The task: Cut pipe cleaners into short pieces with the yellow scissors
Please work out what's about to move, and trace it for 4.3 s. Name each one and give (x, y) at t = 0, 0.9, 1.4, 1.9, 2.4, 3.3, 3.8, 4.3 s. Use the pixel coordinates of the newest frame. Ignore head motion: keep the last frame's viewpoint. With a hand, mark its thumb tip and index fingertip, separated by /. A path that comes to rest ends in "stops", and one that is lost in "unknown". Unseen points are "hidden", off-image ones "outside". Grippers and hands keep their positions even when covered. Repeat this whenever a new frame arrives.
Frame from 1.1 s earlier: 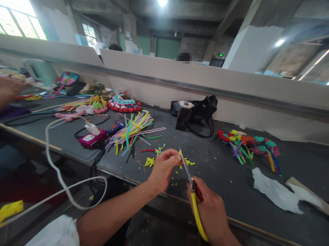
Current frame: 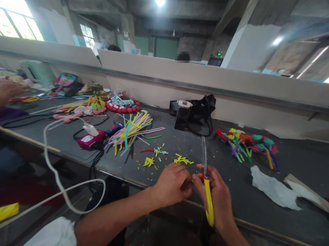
yellow-handled scissors: (207, 178) (191, 192) (191, 192) (192, 190) (206, 196) (201, 172) (202, 166) (206, 168)
short yellow pipe cleaner piece: (192, 178) (178, 155) (179, 155) (179, 157) hidden hidden hidden hidden
left hand: (189, 184)/(189, 187) (180, 160)/(177, 160) (181, 160)/(178, 160) (179, 159)/(178, 159) (150, 159)/(151, 161) (178, 154)/(177, 156) (188, 170)/(188, 172) (189, 167)/(188, 168)
right hand: (196, 176)/(198, 168) (185, 189)/(185, 183) (185, 187)/(184, 187) (185, 185)/(185, 188) (197, 193)/(198, 190) (193, 170)/(193, 169) (197, 164)/(198, 156) (197, 164)/(201, 157)

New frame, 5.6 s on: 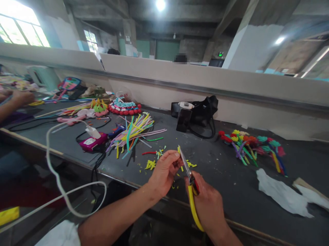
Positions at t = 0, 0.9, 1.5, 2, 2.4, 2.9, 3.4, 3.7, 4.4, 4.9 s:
yellow-handled scissors: (191, 183) (211, 184) (211, 181) (194, 188) (193, 189) (195, 189) (214, 181) (214, 180) (195, 193) (195, 194)
short yellow pipe cleaner piece: (179, 150) (193, 181) (195, 180) (180, 155) (180, 155) (180, 155) (196, 184) (197, 181) (181, 158) (181, 159)
left hand: (179, 155)/(180, 157) (191, 184)/(192, 185) (193, 183)/(193, 186) (182, 159)/(180, 162) (181, 159)/(180, 162) (181, 160)/(180, 162) (193, 188)/(194, 188) (197, 185)/(195, 188) (182, 162)/(180, 164) (183, 164)/(180, 165)
right hand: (190, 182)/(188, 176) (197, 181)/(199, 170) (201, 176)/(201, 169) (192, 186)/(192, 177) (192, 186)/(191, 179) (192, 187)/(190, 183) (198, 179)/(200, 169) (202, 176)/(204, 169) (190, 190)/(190, 183) (191, 191)/(191, 187)

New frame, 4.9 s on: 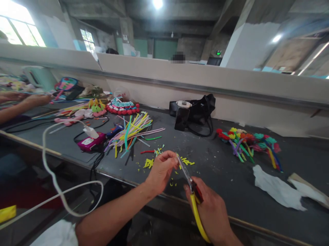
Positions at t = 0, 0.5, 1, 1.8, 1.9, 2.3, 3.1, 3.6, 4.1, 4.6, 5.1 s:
yellow-handled scissors: (192, 191) (195, 190) (207, 189) (209, 182) (209, 177) (211, 172) (194, 187) (193, 189) stops
short yellow pipe cleaner piece: hidden hidden hidden (181, 165) (181, 166) (193, 175) (179, 152) stops
left hand: (180, 161)/(177, 162) (179, 162)/(177, 163) (152, 160)/(151, 162) (179, 162)/(179, 163) (183, 161)/(182, 163) (193, 176)/(191, 178) (179, 156)/(178, 156) (182, 158)/(179, 159) stops
right hand: (189, 187)/(188, 184) (187, 186)/(188, 188) (197, 187)/(198, 187) (198, 180)/(199, 176) (198, 176)/(199, 169) (197, 170)/(200, 162) (187, 184)/(191, 177) (187, 185)/(189, 180) (187, 187)/(188, 183) (185, 186)/(187, 184) (186, 187)/(187, 187)

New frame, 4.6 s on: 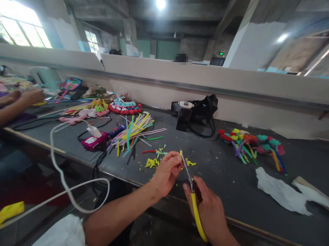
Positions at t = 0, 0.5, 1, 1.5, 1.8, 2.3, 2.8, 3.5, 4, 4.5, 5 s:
yellow-handled scissors: (193, 190) (193, 190) (208, 178) (209, 179) (210, 180) (197, 190) (196, 191) (205, 182) (212, 179) (200, 185) (196, 189)
short yellow pipe cleaner piece: (181, 154) (181, 153) (190, 171) (191, 178) (193, 175) (183, 155) (183, 155) (187, 171) (193, 179) (184, 157) (183, 155)
left hand: (182, 158)/(181, 160) (183, 158)/(181, 160) (187, 175)/(189, 179) (191, 178)/(191, 181) (192, 178)/(192, 179) (184, 160)/(183, 161) (184, 160)/(183, 161) (186, 172)/(185, 173) (194, 179)/(192, 182) (185, 161)/(183, 162) (183, 159)/(182, 160)
right hand: (187, 187)/(188, 184) (187, 187)/(188, 187) (194, 176)/(198, 168) (198, 176)/(198, 167) (198, 177)/(199, 169) (194, 186)/(194, 180) (194, 188)/(193, 184) (193, 178)/(196, 171) (199, 175)/(201, 168) (195, 181)/(196, 175) (195, 187)/(194, 181)

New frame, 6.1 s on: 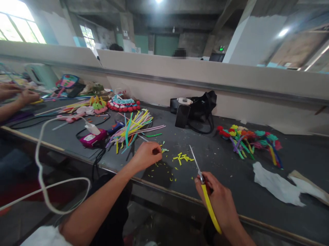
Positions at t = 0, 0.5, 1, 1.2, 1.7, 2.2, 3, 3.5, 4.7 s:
yellow-handled scissors: (203, 184) (205, 184) (204, 179) (204, 172) (204, 168) (199, 175) (194, 186) (195, 185) (206, 177)
short yellow pipe cleaner piece: hidden hidden hidden (187, 160) (193, 174) (182, 150) (182, 150) (182, 150) (192, 176)
left hand: (160, 155)/(162, 156) (164, 156)/(166, 156) (180, 162)/(179, 163) (186, 160)/(185, 164) (198, 173)/(192, 175) (184, 155)/(182, 157) (184, 156)/(182, 156) (184, 155)/(182, 157) (191, 178)/(190, 179)
right hand: (197, 180)/(198, 180) (199, 181)/(200, 180) (198, 178)/(198, 176) (197, 173)/(198, 169) (198, 167)/(200, 158) (190, 172)/(194, 166) (188, 181)/(189, 178) (189, 180)/(190, 181) (196, 173)/(196, 165)

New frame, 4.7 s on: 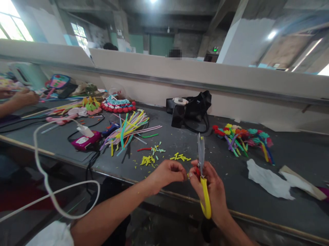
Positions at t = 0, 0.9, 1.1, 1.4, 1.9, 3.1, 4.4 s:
yellow-handled scissors: (203, 176) (189, 188) (189, 188) (189, 188) (188, 188) (199, 177) (189, 187)
short yellow pipe cleaner piece: (188, 176) (176, 152) (176, 152) (176, 152) (176, 152) hidden (177, 151)
left hand: (187, 178)/(187, 179) (177, 156)/(175, 156) (177, 156)/(175, 157) (177, 156)/(175, 156) (177, 156)/(176, 156) (182, 180)/(186, 183) (178, 155)/(176, 157)
right hand: (192, 173)/(192, 165) (186, 184)/(186, 178) (186, 184)/(185, 180) (187, 184)/(184, 181) (187, 185)/(184, 181) (190, 174)/(191, 167) (186, 182)/(186, 177)

